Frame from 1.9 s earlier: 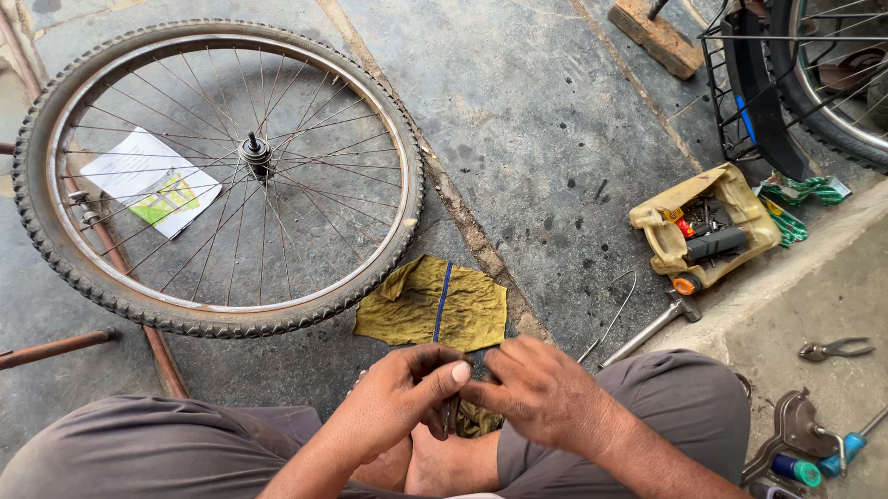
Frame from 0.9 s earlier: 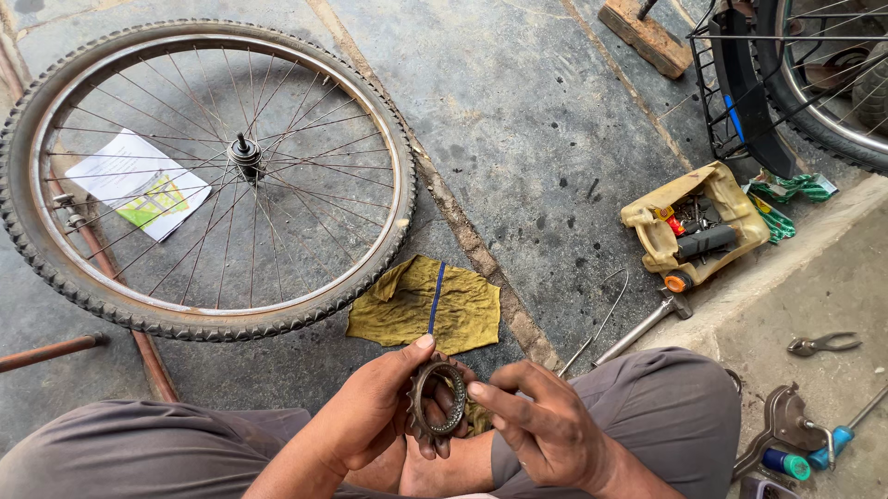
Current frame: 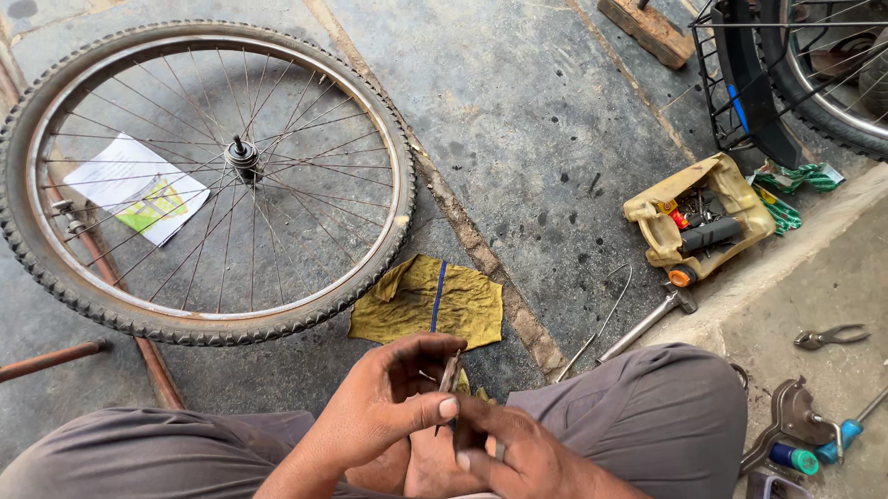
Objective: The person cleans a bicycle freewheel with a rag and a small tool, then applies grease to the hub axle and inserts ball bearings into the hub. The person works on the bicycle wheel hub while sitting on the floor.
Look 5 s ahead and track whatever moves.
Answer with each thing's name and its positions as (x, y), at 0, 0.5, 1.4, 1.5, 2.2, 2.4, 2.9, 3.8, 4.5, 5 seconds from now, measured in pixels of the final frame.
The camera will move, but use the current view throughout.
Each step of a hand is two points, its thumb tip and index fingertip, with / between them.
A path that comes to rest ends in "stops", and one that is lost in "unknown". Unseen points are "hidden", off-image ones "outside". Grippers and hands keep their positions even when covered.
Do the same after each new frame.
toothed freewheel ring: (451, 394) (435, 389) (439, 379) (436, 377) (437, 378) (434, 375) (451, 405) (447, 388) (449, 392) (461, 398)
left hand: (451, 406)/(458, 348) (408, 338)/(453, 357) (433, 412)/(444, 329) (435, 419)/(439, 321) (450, 432)/(436, 351) (450, 428)/(427, 363) (453, 433)/(452, 371) (454, 447)/(447, 342) (452, 448)/(450, 342) (457, 419)/(473, 378)
right hand: (467, 466)/(439, 406) (481, 410)/(462, 373) (478, 445)/(454, 400) (483, 438)/(463, 391) (465, 460)/(449, 384) (488, 461)/(469, 379) (487, 446)/(467, 393) (485, 411)/(472, 368) (488, 425)/(479, 379) (475, 440)/(502, 322)

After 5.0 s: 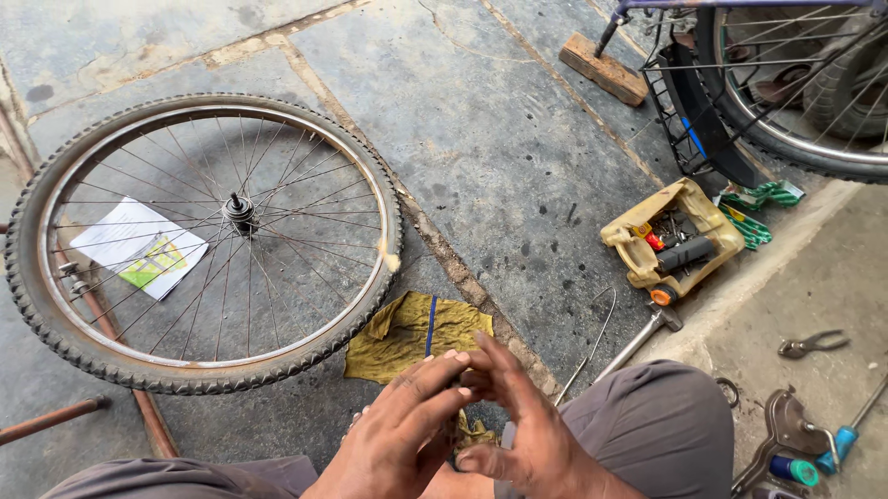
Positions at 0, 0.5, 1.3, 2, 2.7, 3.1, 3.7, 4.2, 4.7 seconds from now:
toothed freewheel ring: (452, 413) (446, 404) (430, 411) (437, 425) (427, 409) (426, 414) (429, 403) (429, 401) (438, 413)
left hand: (450, 435)/(460, 391) (438, 422)/(441, 342) (391, 380)/(454, 380) (430, 388)/(451, 407) (402, 366)/(455, 384) (400, 375)/(447, 381) (411, 396)/(435, 360) (428, 444)/(426, 363) (434, 467)/(448, 398)
right hand: (469, 454)/(486, 336) (439, 451)/(452, 348) (494, 417)/(457, 396) (482, 413)/(444, 404) (473, 449)/(454, 403) (471, 433)/(448, 399) (477, 437)/(458, 397) (462, 467)/(451, 411) (472, 446)/(449, 414)

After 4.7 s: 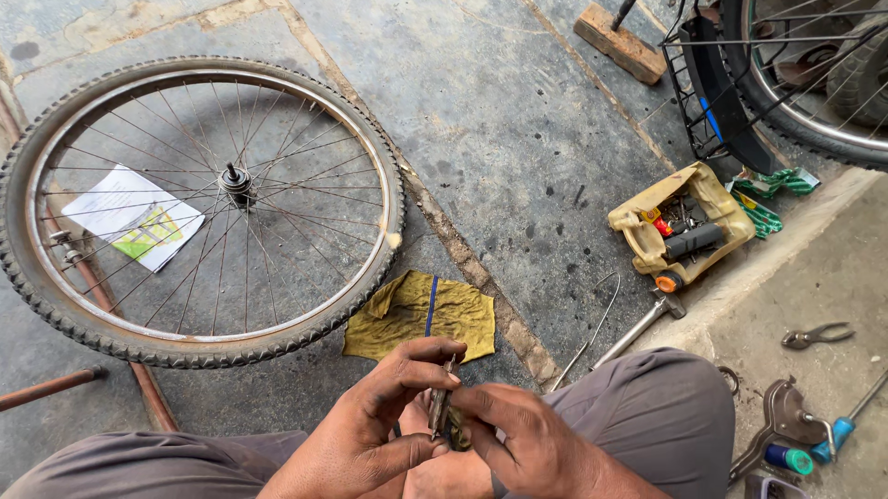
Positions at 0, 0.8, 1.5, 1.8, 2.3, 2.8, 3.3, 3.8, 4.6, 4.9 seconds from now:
toothed freewheel ring: (441, 402) (426, 396) (419, 383) (458, 441) (720, 357) (738, 360) (754, 363) stops
yellow rag with blue stripe: (419, 315) (419, 315) (419, 315) (419, 315) (419, 315) (425, 317) (473, 292) (493, 351) (442, 350) (447, 354)
left hand: (435, 455)/(451, 387) (431, 452)/(422, 375) (426, 421)/(420, 341) (444, 442)/(440, 367) (418, 376)/(410, 349) (364, 343)/(330, 347) (420, 311)/(408, 304) (444, 340)/(435, 330) (413, 344)/(436, 351) (431, 325)/(460, 372)
right hand: (472, 434)/(450, 402) (457, 444)/(451, 400) (470, 440)/(466, 385) (448, 475)/(461, 387) (707, 373)/(745, 333) (706, 311)/(740, 284) (570, 302)/(572, 256) (490, 378)/(494, 320) (444, 391)/(445, 370) (466, 366)/(451, 335)

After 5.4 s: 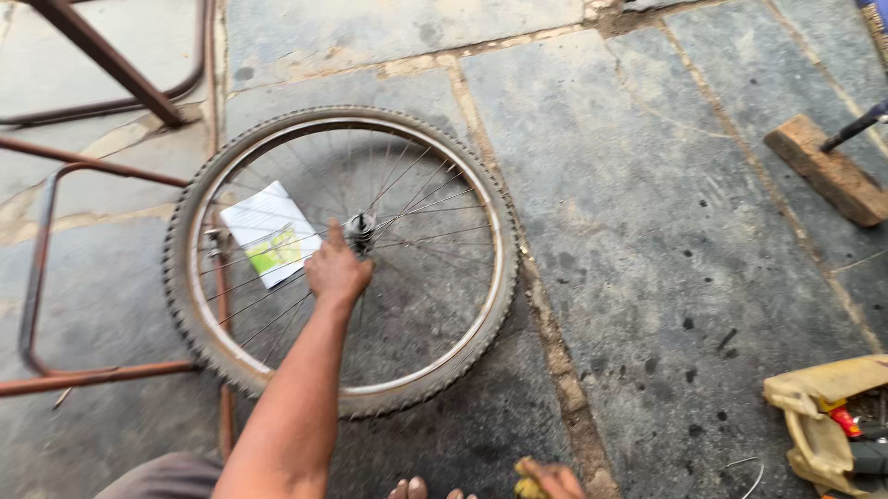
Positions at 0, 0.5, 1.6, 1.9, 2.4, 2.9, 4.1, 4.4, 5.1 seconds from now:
yellow rag with blue stripe: (530, 482) hidden outside outside (626, 448) hidden outside stops
detached bicycle wheel: (348, 252) (451, 287) (526, 328) (521, 330) stops
left hand: (366, 258)/(322, 217) (474, 292)/(436, 260) (554, 361)/(517, 326) (551, 368)/(513, 332) (579, 382)/(567, 379) outside outside outside outside
right hand: (513, 483)/(512, 460) outside outside outside (651, 482)/(658, 455) outside outside outside outside

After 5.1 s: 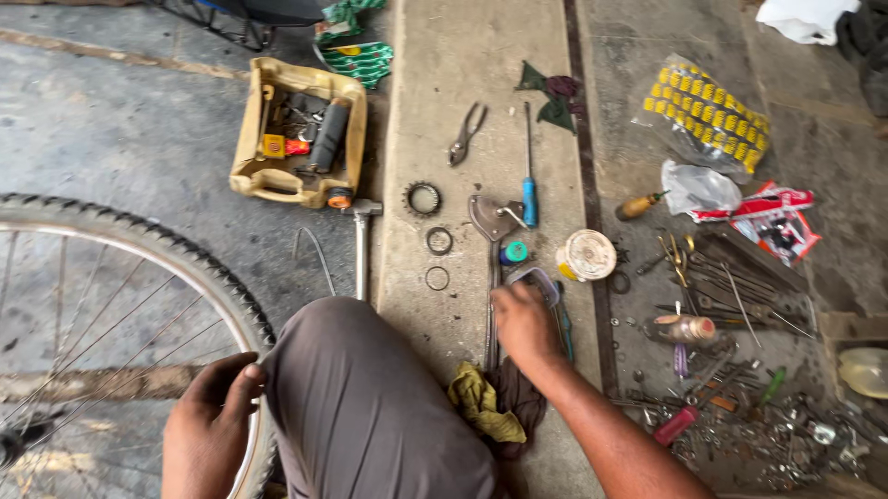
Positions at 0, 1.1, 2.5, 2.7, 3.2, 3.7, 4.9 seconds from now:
small bottle with cap: (683, 328) (671, 319) (260, 463) (250, 468) (290, 436) (281, 457) (451, 358)
left hand: (252, 367)/(253, 359) (197, 369)/(198, 369) (237, 420)/(267, 418) (244, 418)/(267, 416) (232, 407)/(258, 402) (248, 417)/(280, 424) (329, 388)/(337, 386)
right hand: (499, 305)/(496, 294) (661, 320)/(683, 304) (294, 451)/(307, 394) (297, 456)/(290, 407) (334, 423)/(348, 376) outside/(279, 428) (464, 350)/(465, 318)

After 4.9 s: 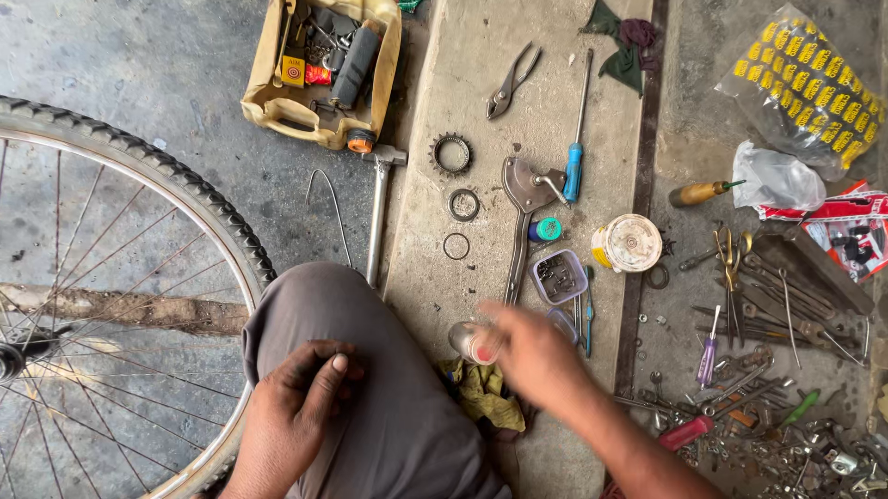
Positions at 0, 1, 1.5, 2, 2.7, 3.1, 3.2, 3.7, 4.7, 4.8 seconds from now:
small bottle with cap: (473, 342) (471, 364) hidden hidden hidden hidden hidden hidden hidden hidden
tiny metal freewheel parts: hidden (415, 306) (194, 429) hidden hidden hidden hidden hidden hidden hidden
left hand: (342, 362)/(350, 358) (362, 369)/(361, 332) (184, 457)/(180, 417) outside outside outside outside outside outside outside
right hand: (488, 337)/(495, 302) (426, 306)/(421, 296) (219, 420)/(203, 362) (37, 413)/(28, 388) outside outside outside outside outside outside

